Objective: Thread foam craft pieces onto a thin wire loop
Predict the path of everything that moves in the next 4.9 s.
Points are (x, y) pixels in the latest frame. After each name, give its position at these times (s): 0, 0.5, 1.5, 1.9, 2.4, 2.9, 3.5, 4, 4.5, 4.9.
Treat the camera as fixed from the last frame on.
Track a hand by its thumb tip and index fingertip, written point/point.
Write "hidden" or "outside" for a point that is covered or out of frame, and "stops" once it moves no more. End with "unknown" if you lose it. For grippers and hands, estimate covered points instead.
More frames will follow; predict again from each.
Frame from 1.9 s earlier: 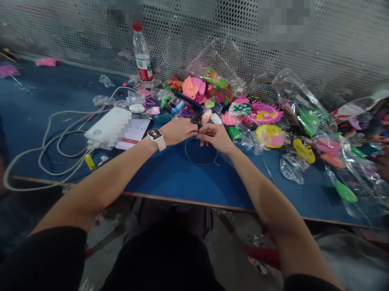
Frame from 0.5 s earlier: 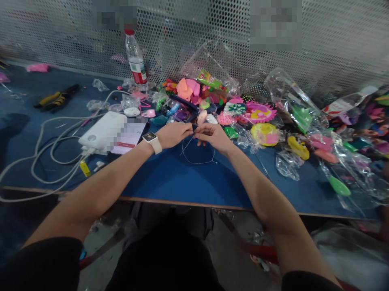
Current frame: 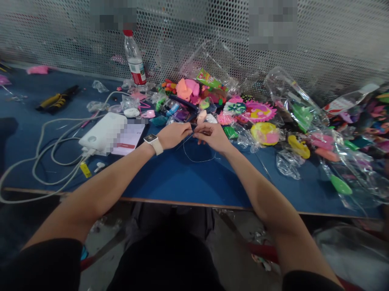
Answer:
right hand: (192, 135)/(194, 133) (193, 134)/(194, 132) (193, 133)/(193, 133) (194, 133)/(194, 135) (194, 131)/(193, 133) (193, 134)/(193, 134) (194, 130)/(195, 132) (195, 133)/(194, 131) (194, 135)/(195, 133) (195, 127)/(199, 135)

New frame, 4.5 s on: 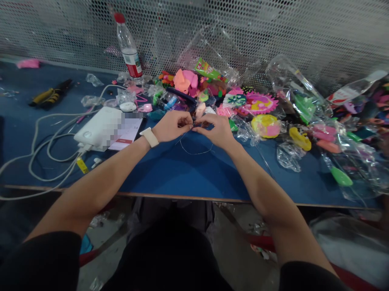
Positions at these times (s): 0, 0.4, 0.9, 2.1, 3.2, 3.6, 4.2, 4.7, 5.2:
thin wire loop: (196, 140) (197, 141) (196, 137) (195, 129) (196, 126) (196, 127) (198, 129) (199, 131) (194, 125)
left hand: (191, 127)/(189, 129) (194, 127)/(192, 130) (192, 125)/(190, 127) (191, 122)/(190, 125) (197, 119)/(199, 119) (196, 117)/(196, 119) (196, 117)/(197, 121) (195, 119)/(195, 102) (187, 104)/(184, 110)
right hand: (192, 129)/(193, 127) (192, 120)/(197, 129) (195, 123)/(192, 122) (194, 120)/(193, 123) (200, 117)/(198, 120) (201, 117)/(197, 115) (202, 118)/(195, 116) (207, 110)/(204, 110) (206, 109)/(206, 107)

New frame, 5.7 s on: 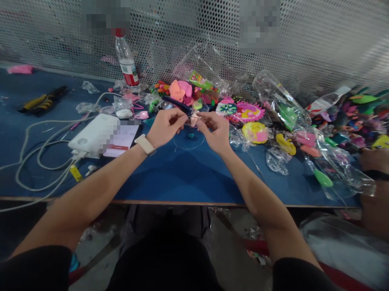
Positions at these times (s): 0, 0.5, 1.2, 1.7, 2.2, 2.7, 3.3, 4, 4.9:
left hand: (190, 116)/(185, 125) (191, 120)/(190, 125) (191, 122)/(193, 124) (190, 117)/(184, 118) (190, 121)/(189, 121) (192, 125)/(190, 122) (193, 123)/(189, 124) (188, 120)/(188, 123) (190, 120)/(189, 125)
right hand: (197, 119)/(195, 116) (197, 119)/(195, 123) (199, 117)/(195, 124) (203, 113)/(198, 117) (201, 114)/(197, 119) (201, 113)/(198, 118) (201, 114)/(197, 118) (196, 119)/(196, 120) (193, 123)/(192, 125)

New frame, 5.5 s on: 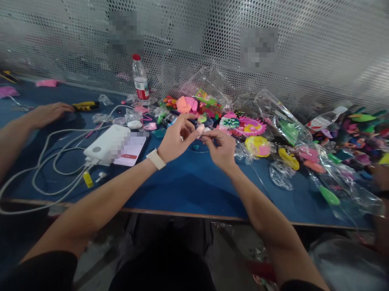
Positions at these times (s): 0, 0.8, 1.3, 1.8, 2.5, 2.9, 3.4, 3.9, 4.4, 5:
left hand: (200, 132)/(200, 128) (200, 140)/(199, 142) (199, 142)/(201, 135) (200, 136)/(197, 139) (197, 137)/(198, 136) (200, 140)/(198, 144) (198, 139)/(197, 137) (202, 141)/(194, 146) (198, 137)/(197, 137) (198, 139)/(197, 139)

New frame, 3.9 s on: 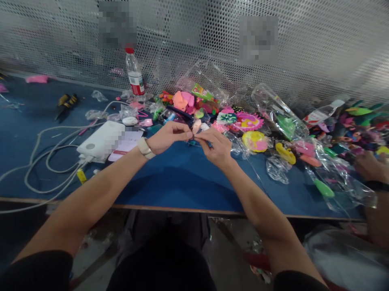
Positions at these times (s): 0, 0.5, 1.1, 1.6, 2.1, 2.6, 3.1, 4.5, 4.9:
thin wire loop: (193, 141) (190, 145) (192, 144) (192, 142) (192, 143) (188, 146) (190, 146) (186, 160) (187, 160)
left hand: (196, 135)/(189, 141) (193, 132)/(192, 132) (194, 134)/(193, 134) (197, 137)/(192, 139) (199, 135)/(192, 142) (190, 127)/(186, 136) (190, 127)/(192, 135) (182, 140)/(177, 145) (191, 154)/(197, 150)
right hand: (195, 138)/(192, 138) (197, 130)/(195, 132) (198, 133)/(195, 135) (197, 136)/(194, 137) (197, 135)/(195, 136) (198, 129)/(195, 134) (199, 127)/(196, 133) (205, 149)/(207, 152) (201, 135)/(200, 134)

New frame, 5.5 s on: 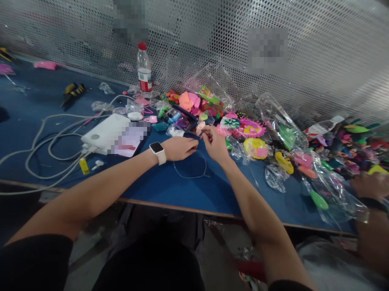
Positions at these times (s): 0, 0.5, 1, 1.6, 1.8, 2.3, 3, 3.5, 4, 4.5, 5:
thin wire loop: (190, 161) (190, 148) (195, 150) (191, 158) (190, 160) (190, 148) (193, 147) (196, 149) (195, 145) (194, 143) (194, 141)
left hand: (194, 150)/(194, 150) (185, 136)/(186, 139) (192, 139)/(194, 138) (194, 153)/(195, 147) (191, 150)/(192, 151) (186, 135)/(191, 137) (195, 133)/(192, 132) (194, 132)/(190, 138) (191, 129)/(189, 134) (189, 127)/(186, 132) (190, 126)/(187, 131)
right hand: (204, 134)/(201, 132) (208, 132)/(203, 131) (208, 131)/(203, 130) (202, 135)/(198, 134) (201, 136)/(197, 135) (204, 135)/(199, 134) (204, 133)/(200, 132) (202, 134)/(197, 134) (205, 131)/(204, 128) (203, 132)/(201, 133) (205, 128)/(209, 131)

